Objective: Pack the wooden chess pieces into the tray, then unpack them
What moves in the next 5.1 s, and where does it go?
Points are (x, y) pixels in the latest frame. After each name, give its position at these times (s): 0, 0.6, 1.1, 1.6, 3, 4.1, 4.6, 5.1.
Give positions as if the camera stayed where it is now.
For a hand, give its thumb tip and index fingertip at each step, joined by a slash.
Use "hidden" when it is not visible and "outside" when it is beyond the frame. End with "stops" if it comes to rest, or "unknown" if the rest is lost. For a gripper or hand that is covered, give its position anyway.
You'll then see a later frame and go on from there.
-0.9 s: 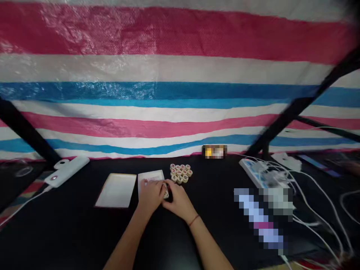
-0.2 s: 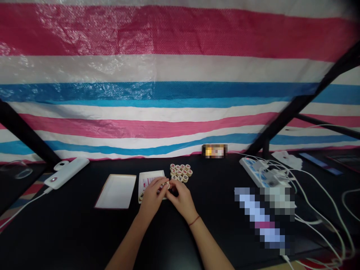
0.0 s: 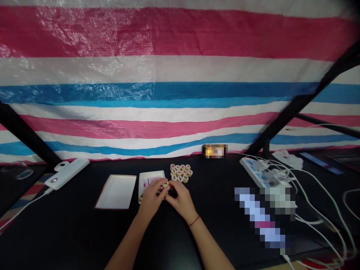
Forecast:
round wooden chess piece: (167, 188) (193, 180) (191, 180) hidden hidden hidden hidden hidden
round wooden chess piece: (165, 184) (153, 178) (167, 187) (183, 179) (191, 178) stops
round wooden chess piece: hidden hidden hidden hidden hidden hidden (157, 190) (145, 187)
left hand: (167, 186)/(168, 181) (156, 180)/(152, 172) (164, 191)/(168, 179) (166, 190)/(170, 179) (159, 187)/(165, 184) (148, 198)/(144, 196) (164, 189)/(158, 193) (152, 188)/(149, 184)
right hand: (166, 191)/(165, 185) (193, 182)/(193, 180) (168, 190)/(169, 185) (185, 181)/(183, 177) (191, 180)/(192, 176) (161, 201)/(161, 189) (162, 199)/(161, 195) (175, 190)/(175, 187)

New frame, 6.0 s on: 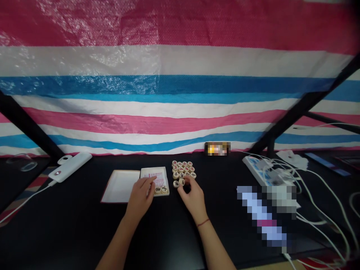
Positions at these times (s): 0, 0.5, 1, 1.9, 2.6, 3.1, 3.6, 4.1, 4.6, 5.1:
round wooden chess piece: hidden hidden hidden hidden (166, 192) (185, 184) (184, 185) (183, 185) hidden hidden
round wooden chess piece: hidden hidden hidden hidden hidden (152, 181) (164, 191) (187, 180) (184, 183) (184, 182)
left hand: (154, 184)/(157, 178) (152, 183)/(156, 180) (152, 190)/(154, 184) (150, 190)/(155, 186) (162, 191)/(166, 189) (154, 183)/(154, 175) (165, 193)/(167, 185) (167, 195)/(166, 179) (162, 192)/(162, 182) (163, 195)/(161, 182)
right hand: (182, 184)/(183, 177) (178, 186)/(177, 182) (163, 197)/(163, 184) (162, 196)/(159, 185) (164, 195)/(162, 189) (184, 186)/(183, 182) (176, 190)/(176, 185) (187, 183)/(187, 178) (184, 188)/(184, 184) (182, 188)/(180, 184)

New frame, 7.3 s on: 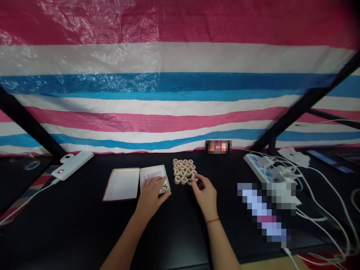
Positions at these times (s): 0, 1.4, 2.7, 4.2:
round wooden chess piece: hidden (167, 193) (196, 181) hidden
round wooden chess piece: (165, 187) (166, 189) (171, 193) (195, 179)
left hand: (168, 191)/(167, 178) (164, 192)/(172, 186) (173, 194)/(172, 191) (144, 179)/(148, 176)
right hand: (194, 179)/(194, 176) (173, 194)/(168, 186) (169, 197)/(170, 194) (167, 178)/(161, 177)

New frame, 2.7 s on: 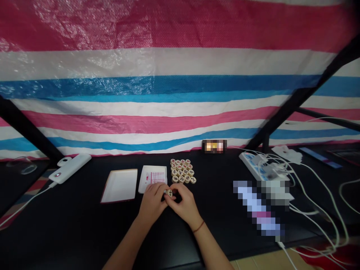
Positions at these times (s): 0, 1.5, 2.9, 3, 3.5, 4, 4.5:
folded red-printed paper chessboard: (155, 178) (155, 180) (187, 196) (187, 196) stops
round wooden chess piece: (169, 193) (193, 179) stops
left hand: (171, 193)/(170, 191) (142, 180)/(146, 177) (149, 192)/(147, 185) (149, 190)/(147, 183) (153, 194)/(152, 200) stops
right hand: (167, 196)/(168, 193) (164, 179)/(159, 178) (185, 203)/(182, 196) (186, 202)/(183, 195) (154, 211)/(157, 211) (157, 201)/(161, 208) (157, 201)/(162, 207)

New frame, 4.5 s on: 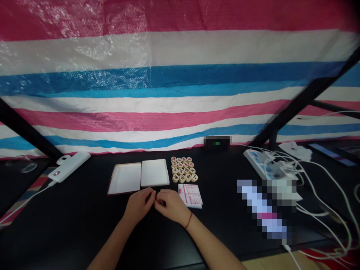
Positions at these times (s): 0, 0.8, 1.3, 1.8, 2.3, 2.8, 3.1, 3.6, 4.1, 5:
white box tray: (155, 173) (155, 173) (155, 173) (156, 179) (156, 187) (155, 187) (153, 188) (153, 190) (150, 198) (150, 198)
folded red-printed paper chessboard: (190, 196) (190, 196) (188, 203) (181, 223) (153, 190) (151, 190) (150, 190) (150, 191) (145, 198) (145, 198)
left hand: (154, 192)/(152, 200) (153, 193)/(153, 200) (154, 194)/(155, 200) (154, 191)/(155, 192) (138, 187)/(141, 179) (140, 187)/(142, 181) (142, 190)/(146, 187) (137, 186)/(140, 177) (143, 173)/(146, 172) (143, 182)/(149, 175)
right hand: (156, 201)/(161, 207) (156, 203)/(161, 210) (181, 223)/(179, 202) (182, 219)/(175, 220) (145, 197)/(146, 188) (145, 202)/(148, 194) (148, 204)/(149, 193) (148, 206)/(150, 195) (171, 160)/(172, 156) (152, 183)/(147, 178)

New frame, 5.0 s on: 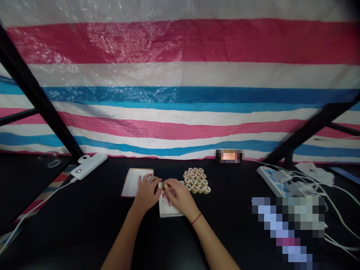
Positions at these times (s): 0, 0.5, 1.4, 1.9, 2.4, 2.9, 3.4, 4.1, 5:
round wooden chess piece: hidden hidden hidden hidden (176, 183) (169, 190) hidden hidden hidden
round wooden chess piece: hidden hidden hidden hidden (177, 180) (176, 187) (169, 188) hidden hidden
left hand: (157, 187)/(162, 181) (161, 190)/(165, 181) (162, 190)/(168, 185) (162, 190)/(167, 184) (163, 192)/(167, 185) (170, 192)/(171, 183) (169, 193)/(171, 184) (168, 191)/(174, 186) (168, 194)/(171, 189)
right hand: (167, 189)/(162, 183) (168, 189)/(164, 188) (190, 169)/(188, 169) (191, 173)/(186, 169) (178, 184)/(173, 181) (177, 191)/(173, 184) (172, 192)/(168, 190) (193, 167)/(194, 167) (178, 196)/(174, 193)

